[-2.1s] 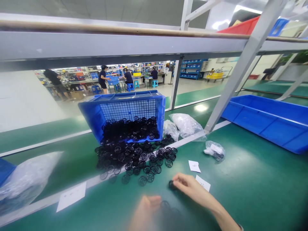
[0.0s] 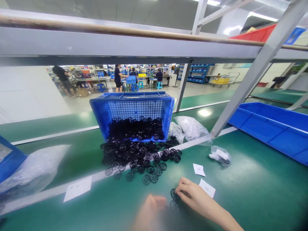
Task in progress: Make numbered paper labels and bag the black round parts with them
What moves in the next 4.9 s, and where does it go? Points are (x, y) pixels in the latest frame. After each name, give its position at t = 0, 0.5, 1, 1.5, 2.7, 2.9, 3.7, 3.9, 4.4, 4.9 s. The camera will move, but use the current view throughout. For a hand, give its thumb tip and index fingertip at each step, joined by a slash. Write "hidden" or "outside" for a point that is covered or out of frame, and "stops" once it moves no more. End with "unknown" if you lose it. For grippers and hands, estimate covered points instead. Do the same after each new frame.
black spoked plastic wheel: hidden hidden (163, 166) (168, 173) (175, 186) stops
black spoked plastic wheel: hidden (159, 171) (164, 192) (165, 198) stops
black spoked plastic wheel: hidden hidden hidden hidden (186, 212) (186, 211) (198, 225) outside hidden hidden
black spoked plastic wheel: hidden hidden hidden hidden (182, 225) (182, 225) outside hidden hidden hidden
left hand: (156, 202)/(153, 210) (156, 204)/(152, 209) (154, 199)/(153, 210) (152, 196)/(152, 204) (141, 211)/(138, 211) stops
right hand: (178, 189)/(178, 195) (162, 175)/(159, 175) (166, 186)/(164, 189) (174, 174)/(168, 174) outside/(187, 230) outside/(186, 230) outside outside outside (189, 228)/(176, 212)

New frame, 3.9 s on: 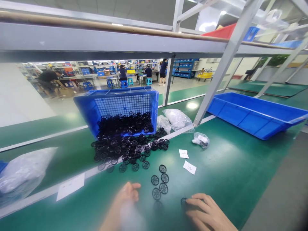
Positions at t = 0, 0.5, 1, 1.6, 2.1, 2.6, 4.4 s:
left hand: (134, 194)/(130, 195) (133, 195)/(129, 195) (133, 195)/(130, 195) (132, 191)/(130, 194) (138, 182)/(140, 185) (153, 181)/(154, 185) unknown
right hand: (194, 221)/(186, 217) (170, 213)/(159, 210) (174, 200)/(164, 190) (162, 191)/(155, 181) unknown

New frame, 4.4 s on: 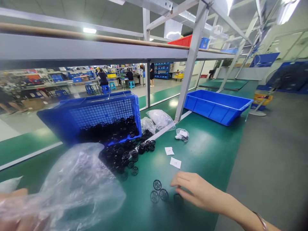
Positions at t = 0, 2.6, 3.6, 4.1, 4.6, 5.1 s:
clear plastic bag: hidden (110, 209) (109, 198) (105, 199) (108, 200) (119, 198)
right hand: (179, 191)/(170, 189) (119, 201)/(112, 201) (162, 188)/(155, 184) (163, 199)/(156, 197) (164, 215)/(156, 209) (166, 223)/(154, 218)

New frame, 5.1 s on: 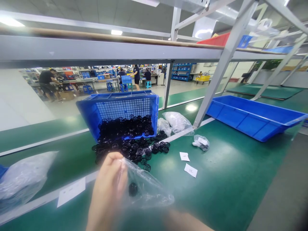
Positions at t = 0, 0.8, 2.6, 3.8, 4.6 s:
clear plastic bag: (141, 187) (158, 183) (147, 188) (169, 141) (173, 140)
left hand: (124, 159)/(122, 160) (158, 167)/(155, 171) (142, 159)/(139, 157) (155, 158)/(155, 157) (151, 154)/(150, 145)
right hand: (176, 227)/(163, 218) (156, 193)/(152, 193) (143, 183)/(141, 186) (179, 129)/(178, 133) (191, 127)/(192, 131)

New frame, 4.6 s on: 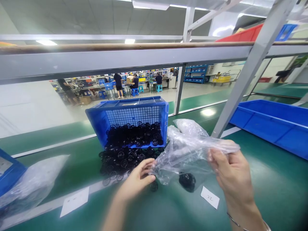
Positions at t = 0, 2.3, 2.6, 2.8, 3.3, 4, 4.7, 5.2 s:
clear plastic bag: (185, 160) (215, 181) (201, 181) (201, 183) (199, 181) (209, 184) (202, 183) (183, 173)
right hand: (209, 147)/(211, 152) (213, 148)/(203, 145) (192, 169)/(181, 159) (195, 185)/(181, 170) (191, 172)/(178, 162) (206, 159)/(189, 160) (205, 145)/(203, 162) (178, 156)/(173, 160)

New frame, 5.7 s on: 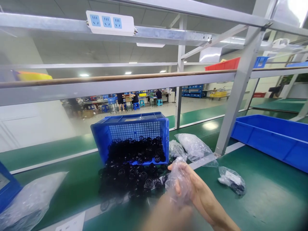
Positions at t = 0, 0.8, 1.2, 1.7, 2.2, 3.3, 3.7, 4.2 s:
clear plastic bag: (178, 186) (170, 190) (166, 184) (172, 193) (170, 198) (177, 199) (175, 202) outside
left hand: (192, 206)/(188, 184) (153, 173)/(163, 188) (172, 188)/(174, 193) (173, 191)/(174, 186) (168, 185)/(170, 186) (172, 186)/(172, 183) (173, 186)/(171, 187) (153, 221)/(159, 226)
right hand: (190, 170)/(173, 168) (180, 168)/(172, 170) (163, 201)/(159, 176) (177, 176)/(167, 186) (175, 190)/(172, 201) (179, 185)/(180, 191) (176, 188)/(173, 188) (208, 223)/(211, 229)

